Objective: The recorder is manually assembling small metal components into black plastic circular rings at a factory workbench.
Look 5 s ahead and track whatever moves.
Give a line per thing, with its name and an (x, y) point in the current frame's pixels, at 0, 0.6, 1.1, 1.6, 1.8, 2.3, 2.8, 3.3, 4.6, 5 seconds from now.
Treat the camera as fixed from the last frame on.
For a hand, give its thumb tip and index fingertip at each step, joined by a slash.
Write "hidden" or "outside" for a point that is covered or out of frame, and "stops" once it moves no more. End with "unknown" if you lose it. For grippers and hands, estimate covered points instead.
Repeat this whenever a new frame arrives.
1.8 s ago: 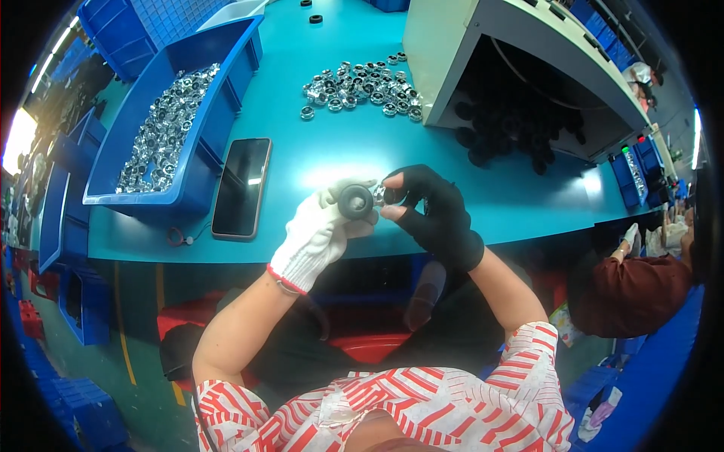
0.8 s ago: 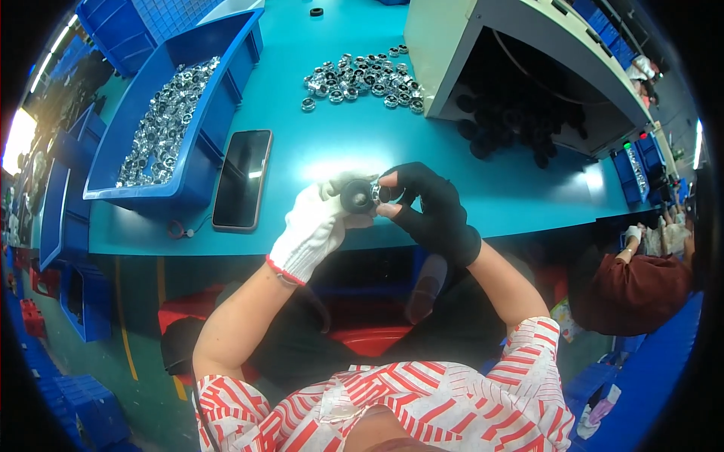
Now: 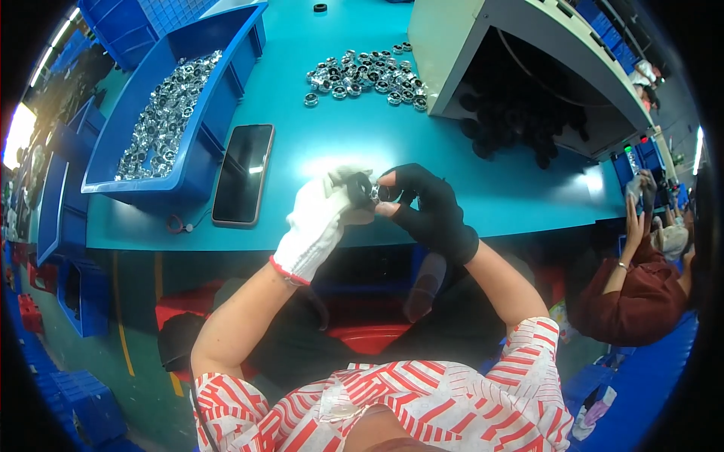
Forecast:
black plastic ring: (360, 190) (360, 191) (373, 181) (373, 181) (372, 183) (364, 184) (369, 185) (373, 189) (373, 205) (373, 203)
shiny metal insert: (376, 192) (369, 192) (392, 174) (393, 173) (390, 175) (375, 197) (380, 190) (380, 191) (377, 207) hidden
left hand: (358, 184)/(363, 169) (358, 189)/(360, 174) (362, 181)/(365, 174) (364, 185)/(368, 174) (363, 187)/(366, 173) (355, 176)/(369, 162) (353, 173)/(371, 161) (356, 181)/(372, 170) (381, 216)/(379, 180) (382, 213)/(382, 185)
right hand: (384, 210)/(385, 183) (378, 208)/(382, 182) (395, 182)/(396, 169) (396, 181)/(396, 168) (395, 184)/(395, 170) (379, 213)/(382, 190) (389, 206)/(391, 181) (382, 204)/(388, 181) (386, 210)/(387, 184) (381, 209)/(385, 188)

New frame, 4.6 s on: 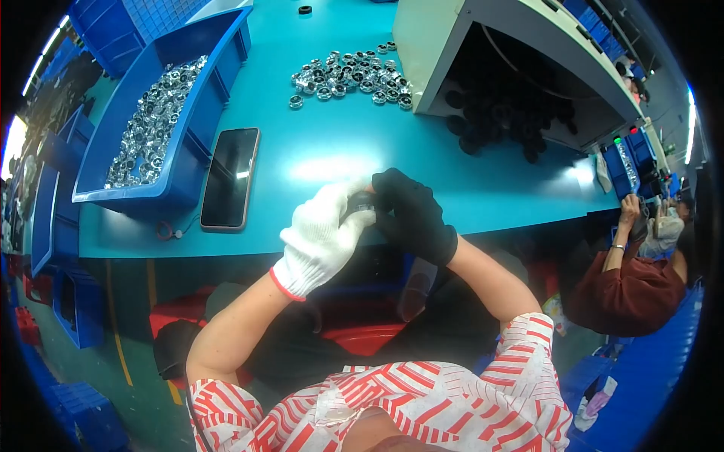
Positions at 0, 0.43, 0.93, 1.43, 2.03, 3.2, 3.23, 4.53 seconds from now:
black plastic ring: (361, 205) (360, 203) (359, 202) (364, 196) (359, 197) (354, 190) stops
shiny metal insert: (364, 207) hidden hidden hidden (360, 197) hidden hidden (354, 189)
left hand: (369, 215)/(366, 179) (370, 213)/(369, 184) (368, 209)/(365, 182) (364, 199)/(361, 180) (366, 202)/(357, 178) (363, 195)/(355, 173) (362, 195)/(355, 173) (355, 188)/(354, 176)

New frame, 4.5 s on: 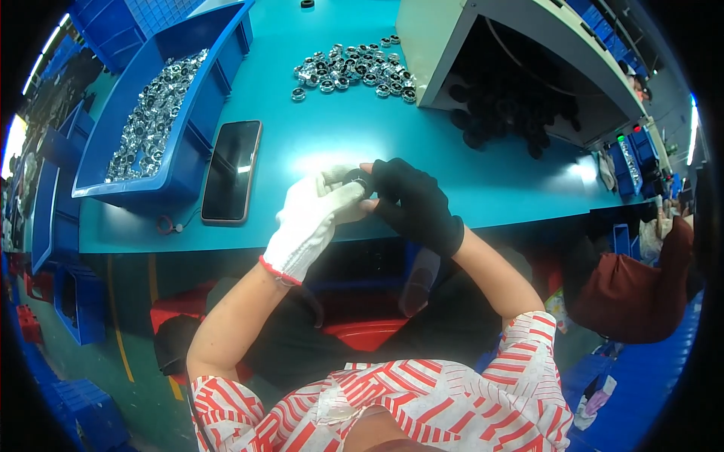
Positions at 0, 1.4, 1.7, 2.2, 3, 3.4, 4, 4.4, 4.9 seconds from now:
black plastic ring: (359, 183) (366, 202) (367, 198) (371, 190) (365, 191) (366, 192) (365, 194) (364, 196) (364, 200)
shiny metal insert: (356, 182) hidden (368, 200) (373, 191) (366, 191) (367, 193) (365, 194) stops
left hand: (358, 181)/(357, 169) (364, 200)/(362, 183) (364, 201)/(363, 183) (367, 206)/(360, 180) (359, 193)/(359, 170) (361, 200)/(355, 179) (359, 196)/(357, 177) (361, 193)/(360, 180) (361, 193)/(359, 183)
right hand: (371, 205)/(367, 168) (377, 206)/(369, 189) (378, 195)/(368, 188) (382, 181)/(375, 181) (383, 188)/(371, 176) (378, 186)/(369, 177) (369, 215)/(362, 174) (364, 216)/(361, 180) (361, 219)/(361, 180)

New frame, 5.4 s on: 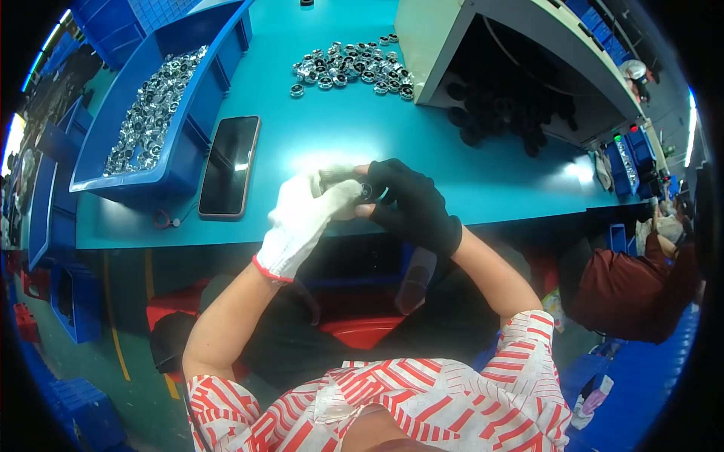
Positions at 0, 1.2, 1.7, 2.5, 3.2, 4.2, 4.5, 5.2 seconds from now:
black plastic ring: (364, 190) (364, 192) (365, 185) (365, 192) (363, 185) (353, 288) hidden hidden
shiny metal insert: (364, 190) (366, 194) (366, 187) (365, 185) (364, 184) (352, 288) hidden hidden
left hand: (349, 172)/(354, 170) (357, 192)/(355, 173) (354, 185)/(351, 170) (370, 204)/(363, 172) (341, 176)/(351, 172) (337, 167)/(341, 163) (339, 171)/(338, 166) (360, 189)/(351, 167)
right hand: (368, 210)/(362, 164) (374, 186)/(364, 182) (378, 176)/(366, 171) (372, 191)/(365, 184) (369, 208)/(365, 166) (365, 294)/(352, 272) (384, 264)/(373, 246) (420, 163)/(399, 167)

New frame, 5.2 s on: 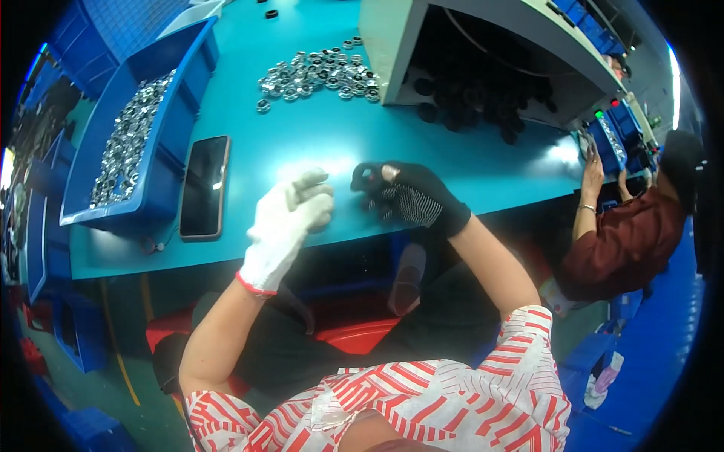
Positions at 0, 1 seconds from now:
black plastic ring: (368, 176) (339, 184)
right hand: (390, 165)/(370, 171) (344, 205)/(347, 179)

